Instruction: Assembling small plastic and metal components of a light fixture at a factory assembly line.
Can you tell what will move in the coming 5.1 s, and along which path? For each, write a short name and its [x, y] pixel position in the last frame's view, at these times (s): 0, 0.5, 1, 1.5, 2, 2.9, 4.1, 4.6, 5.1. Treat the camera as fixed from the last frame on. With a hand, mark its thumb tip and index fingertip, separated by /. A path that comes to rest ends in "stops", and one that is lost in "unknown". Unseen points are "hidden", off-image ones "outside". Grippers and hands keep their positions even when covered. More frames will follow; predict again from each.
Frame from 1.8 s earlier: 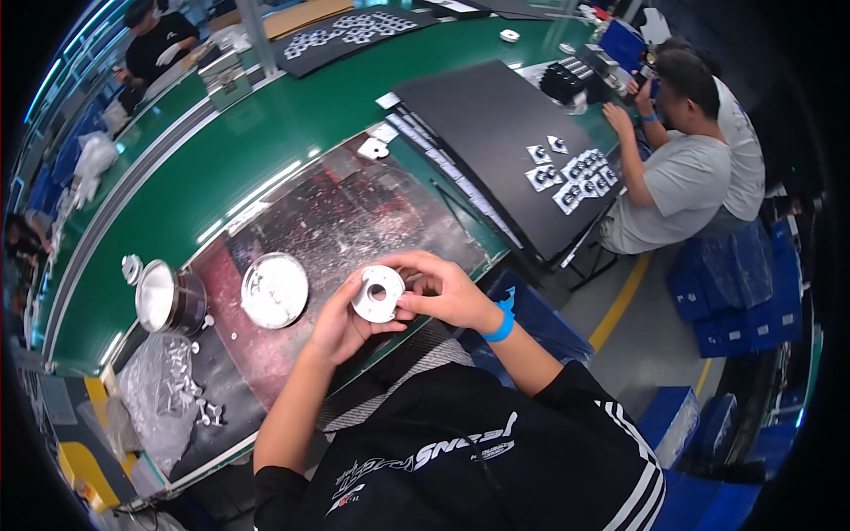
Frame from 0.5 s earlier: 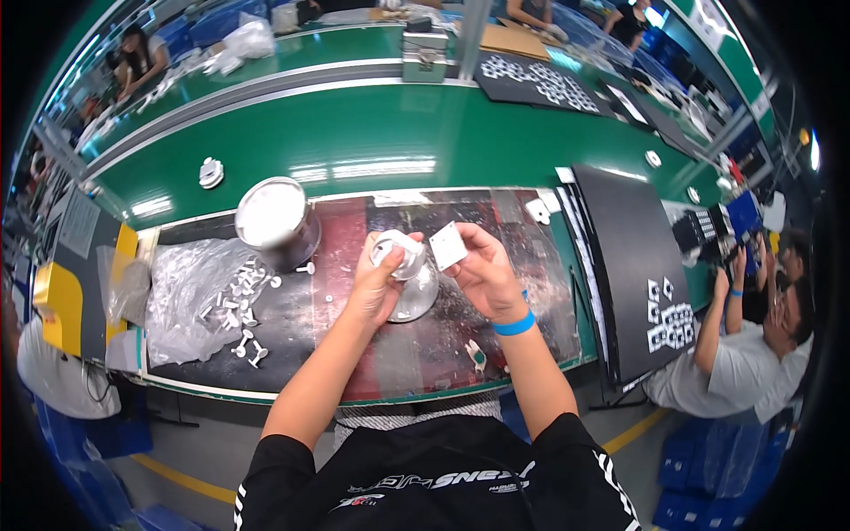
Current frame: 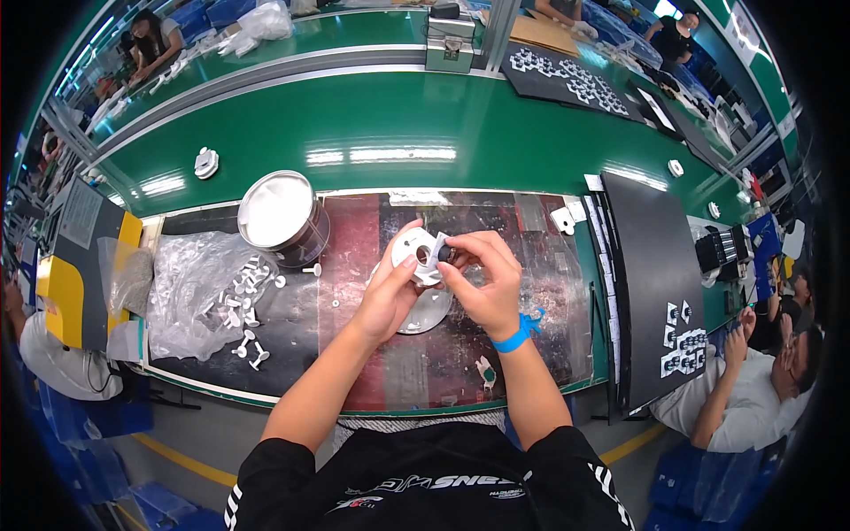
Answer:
round white plastic housing: [416, 256] [417, 268] [408, 263] [404, 267] [404, 264] [413, 271] [405, 260] stops
square metal plate with black lens: [440, 252] [435, 272] [434, 270] [433, 265] [433, 262] [427, 273] [414, 274] [391, 251] [399, 254]
left hand: [412, 256]/[419, 224] [406, 247]/[426, 234] [422, 273]/[416, 234] [416, 273]/[411, 238] [424, 271]/[409, 236] [389, 246]/[415, 242] [403, 266]/[413, 230] [383, 246]/[396, 229] [392, 253]/[401, 233]
right hand: [444, 266]/[451, 243] [442, 282]/[441, 256] [443, 285]/[442, 258] [441, 284]/[446, 247] [441, 276]/[447, 261] [432, 295]/[431, 275] [424, 301]/[430, 262] [639, 357]/[641, 358] [657, 368]/[668, 366]

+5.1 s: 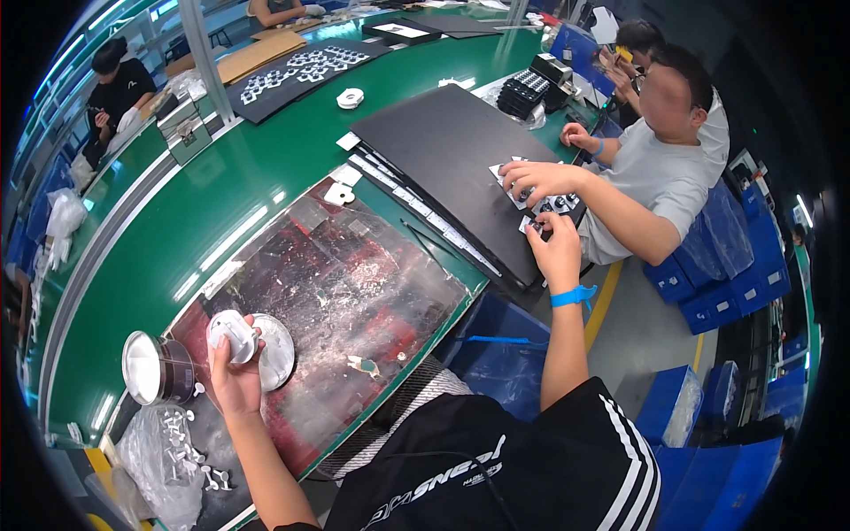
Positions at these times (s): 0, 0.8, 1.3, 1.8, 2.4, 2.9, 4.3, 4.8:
round white plastic housing: [231, 337] [229, 332] [220, 340] [231, 332] [209, 341] [158, 367] [169, 366] [167, 362]
square metal plate with black lens: [228, 335] [226, 331] [218, 343] [230, 326] [207, 337] [156, 368] [164, 369] [163, 366]
square metal plate with black lens: [534, 227] [260, 327] [235, 339] [245, 306] [269, 291] hidden [264, 298] [264, 298]
small white plastic pin: hidden hidden hidden hidden hidden hidden [330, 322] [301, 345]
left hand: [220, 340]/[221, 318] [248, 338]/[217, 313] [242, 337]/[207, 323] [217, 337]/[212, 310] [198, 345]/[196, 316] [149, 380]/[139, 350] [156, 381]/[148, 345] [154, 376]/[147, 342]
right hand: [532, 230]/[541, 219] [286, 328]/[270, 306] [259, 354]/[234, 298] [266, 318]/[253, 271] [286, 295]/[281, 272] [210, 364]/[207, 359] [339, 320]/[337, 316] [309, 344]/[306, 338]

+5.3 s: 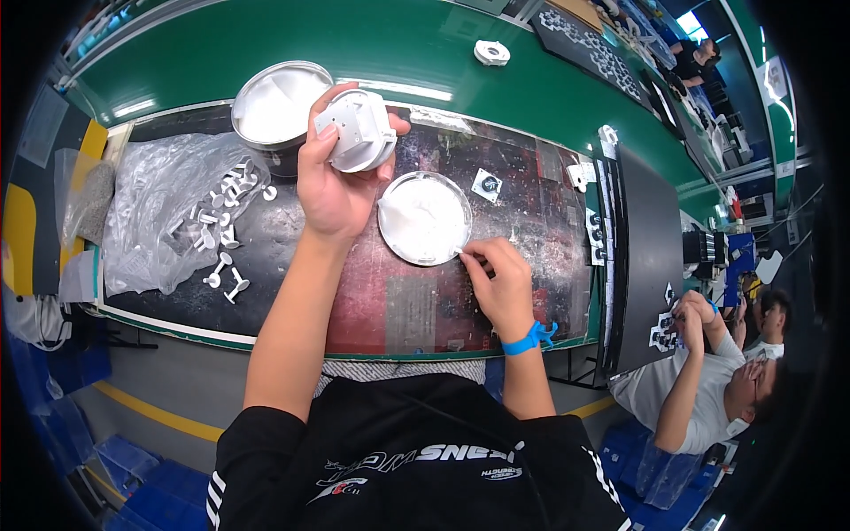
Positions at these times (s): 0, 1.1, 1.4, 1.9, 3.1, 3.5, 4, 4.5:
round white plastic housing: hidden [484, 182] [478, 197] [475, 203] [516, 69] [376, 6] stops
square metal plate with black lens: hidden [446, 195] [450, 209] [460, 215] hidden hidden hidden hidden
round white plastic housing: [491, 53] [491, 53] [491, 53] [491, 53] [491, 53] [491, 53] [412, 1] hidden
round white plastic housing: [607, 134] [607, 134] [607, 134] [607, 134] [607, 134] [607, 134] [504, 90] [532, 163]
small white plastic pin: [460, 251] [556, 153] [531, 159] [517, 160] [519, 51] outside stops
right hand: [470, 256]/[473, 250] [494, 185]/[504, 165] [498, 187]/[502, 169] [493, 188]/[499, 172] [498, 178]/[505, 156] [500, 172]/[503, 157] [483, 101]/[514, 77] [517, 179]/[545, 140]

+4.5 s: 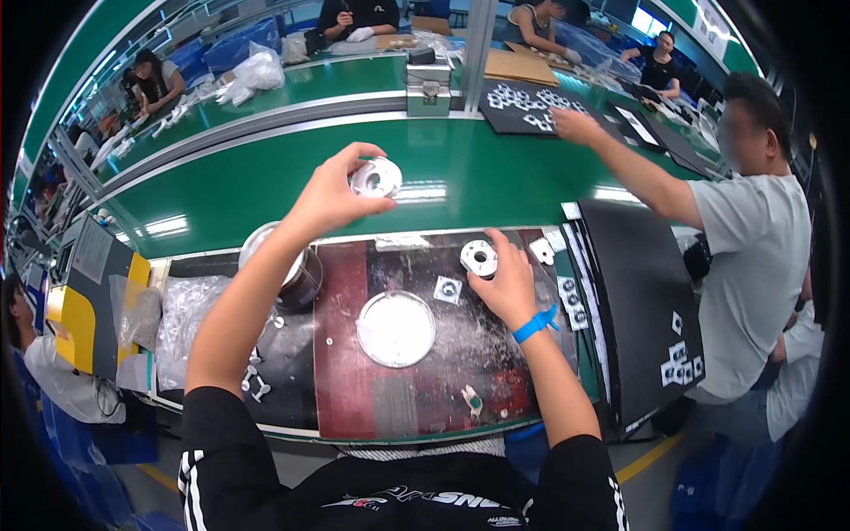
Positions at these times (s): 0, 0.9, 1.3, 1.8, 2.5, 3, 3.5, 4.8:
square metal plate with black lens: [448, 289] [420, 266] [407, 286] [432, 283] [433, 282] [404, 298] [445, 289] [403, 297]
round white plastic housing: [376, 179] [310, 299] [324, 277] [367, 273] [378, 293] [368, 292] [368, 287] [361, 290]
round white plastic housing: [479, 258] [497, 280] stops
left hand: [387, 205]/[377, 155] [378, 267]/[375, 244] [394, 282]/[367, 247] [406, 292]/[389, 252] [369, 263]/[404, 269] [378, 268]/[405, 269] [363, 278]/[385, 268] [377, 278]/[396, 263]
right hand: [474, 274]/[489, 232] [426, 282]/[430, 263] [404, 305]/[412, 263] [445, 296]/[444, 242] [440, 301]/[450, 244] [411, 315]/[409, 292] [457, 309]/[460, 264] [413, 312]/[408, 296]

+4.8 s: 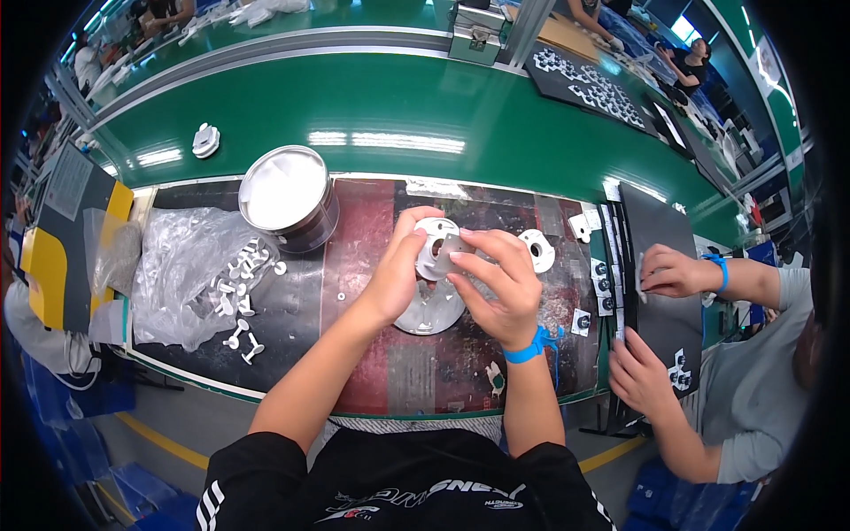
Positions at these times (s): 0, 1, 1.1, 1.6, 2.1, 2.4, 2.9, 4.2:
square metal plate with black lens: [452, 256] [446, 251] [449, 253] [435, 232] [392, 191] stops
round white plastic housing: [436, 247] [437, 250] [440, 251] [428, 240] [373, 202] [377, 202] [375, 201] [371, 205]
small white plastic pin: hidden hidden hidden hidden hidden hidden [378, 377] [393, 320]
left hand: [418, 228]/[439, 213] [423, 225]/[447, 221] [426, 226]/[449, 225] [426, 219]/[441, 209] [408, 190]/[399, 173] stops
right hand: [457, 275]/[461, 256] [451, 275]/[451, 255] [450, 277]/[451, 256] [459, 281]/[464, 248] [298, 287]/[286, 277] [287, 270]/[285, 267] [421, 375]/[417, 369] [453, 324]/[455, 306]

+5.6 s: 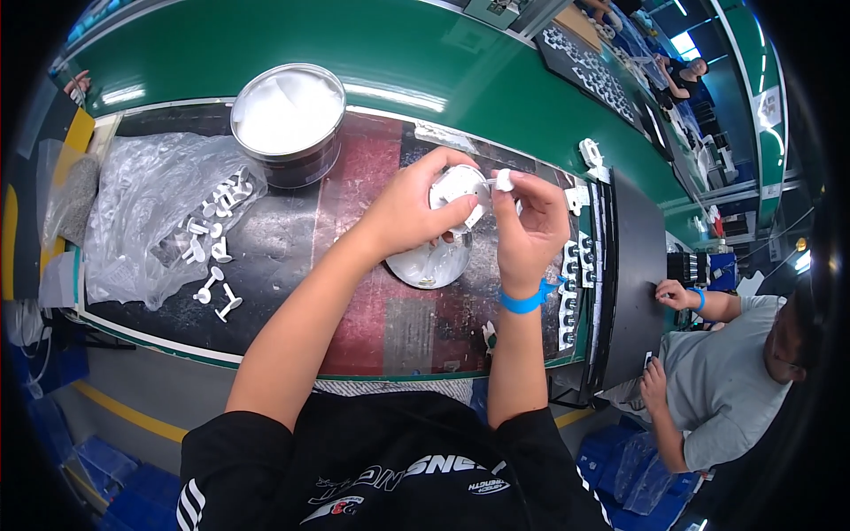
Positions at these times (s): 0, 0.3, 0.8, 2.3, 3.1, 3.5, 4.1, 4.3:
square metal plate with black lens: [460, 195] [462, 192] [426, 114] hidden hidden hidden hidden hidden
round white plastic housing: [457, 195] [478, 191] [453, 120] [354, 31] stops
round white plastic housing: [534, 213] [534, 213] [534, 213] [423, 195] [363, 153] [331, 167] [387, 159] [384, 156]
round white plastic housing: [590, 153] [590, 153] [590, 153] [590, 153] [509, 112] [500, 166] [497, 182] [497, 182]
small white plastic pin: [499, 181] [504, 174] [456, 97] [355, 8] stops
white square bracket with hole: [574, 199] [574, 199] [574, 199] [574, 199] [574, 199] [574, 199] [573, 197] [543, 221]
left hand: [474, 205]/[470, 173] [472, 200]/[464, 161] [427, 115]/[416, 107] [427, 165]/[455, 192] [342, 119]/[400, 131] [328, 127]/[380, 130] [365, 126]/[425, 137] [364, 125]/[424, 138]
right hand: [502, 189]/[513, 176] [509, 190]/[515, 165] [510, 194]/[508, 179] [463, 240]/[502, 181] [490, 126]/[509, 110] [487, 182]/[504, 160] [560, 204]/[575, 187] [532, 232]/[549, 201]

